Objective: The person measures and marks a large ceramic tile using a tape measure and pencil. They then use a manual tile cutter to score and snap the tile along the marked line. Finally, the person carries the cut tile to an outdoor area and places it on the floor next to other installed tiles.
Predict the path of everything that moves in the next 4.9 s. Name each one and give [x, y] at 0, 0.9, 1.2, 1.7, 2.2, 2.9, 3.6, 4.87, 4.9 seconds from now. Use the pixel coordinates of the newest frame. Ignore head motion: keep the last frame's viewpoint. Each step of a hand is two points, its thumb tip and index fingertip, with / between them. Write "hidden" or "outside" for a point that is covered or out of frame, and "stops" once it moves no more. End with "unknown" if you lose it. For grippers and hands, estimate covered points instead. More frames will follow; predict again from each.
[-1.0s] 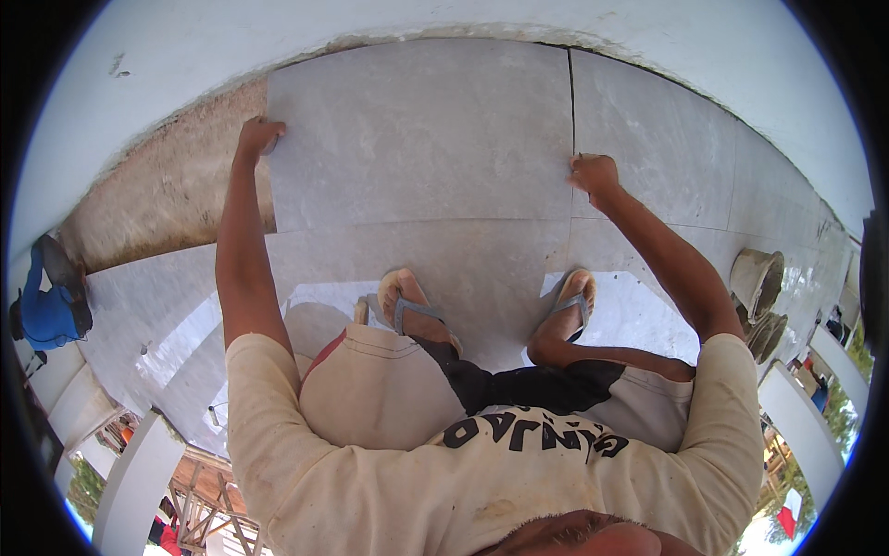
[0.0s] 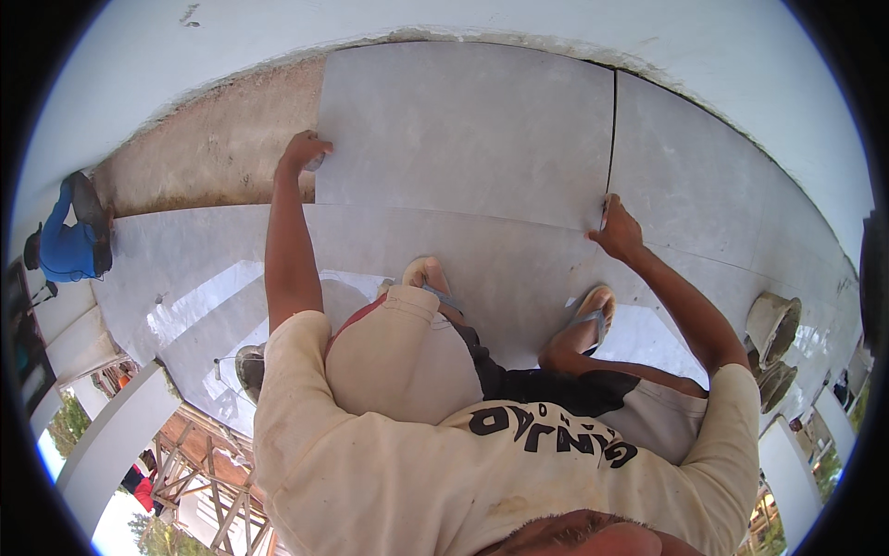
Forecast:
large grey ceramic tile: [465, 128] [466, 130] [464, 130] [466, 127] [466, 127] [466, 130] [472, 128] [476, 141] [478, 145]
silver tape measure with black strap: [315, 160] [321, 172] [317, 176] [308, 190] [291, 231] [300, 247] stops
pencil: [604, 214] [600, 223] [599, 218] [624, 205] [625, 204] [612, 185] [615, 183] hidden hidden
left hand: [329, 150]/[321, 146] [330, 163]/[320, 157] [329, 162]/[318, 155] [319, 175]/[298, 161] [320, 223]/[287, 222] [321, 150]/[314, 161] [320, 141]/[325, 154] [315, 166]/[316, 182] [318, 170]/[318, 185]
right hand: [592, 233]/[610, 200] [591, 234]/[600, 207] [591, 233]/[600, 207] [613, 215]/[621, 197] [622, 207]/[625, 200] [609, 187]/[611, 185] [608, 182]/[609, 188] [622, 184]/[616, 191] [625, 189]/[619, 198]

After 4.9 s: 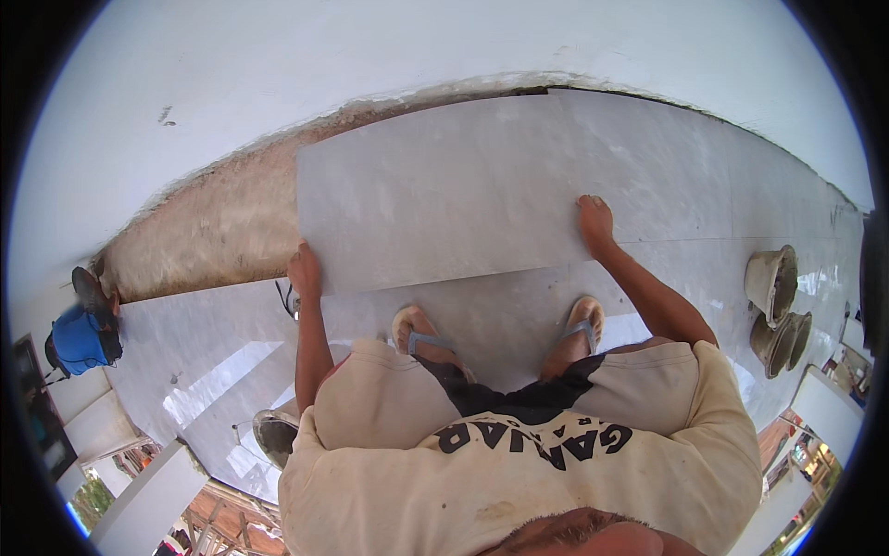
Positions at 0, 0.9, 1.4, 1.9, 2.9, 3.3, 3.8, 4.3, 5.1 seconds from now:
large grey ceramic tile: [439, 193] [603, 202] [647, 193] [656, 194] [643, 196] [629, 185] stops
pencil: hidden hidden hidden hidden hidden [656, 165] [457, 111] [397, 104] [520, 102]
left hand: [304, 241]/[307, 255] [472, 227]/[461, 236] [527, 210]/[503, 214] [562, 213]/[538, 217] [538, 213]/[520, 212] [369, 247]/[353, 245] [314, 303]/[293, 306] stops
right hand: [586, 200]/[584, 210] [707, 239]/[703, 254] [723, 249]/[718, 261] [728, 249]/[725, 256] [730, 221]/[730, 224] [664, 173]/[655, 168] [453, 116]/[462, 112] [402, 108]/[411, 103] [513, 103]/[517, 97]

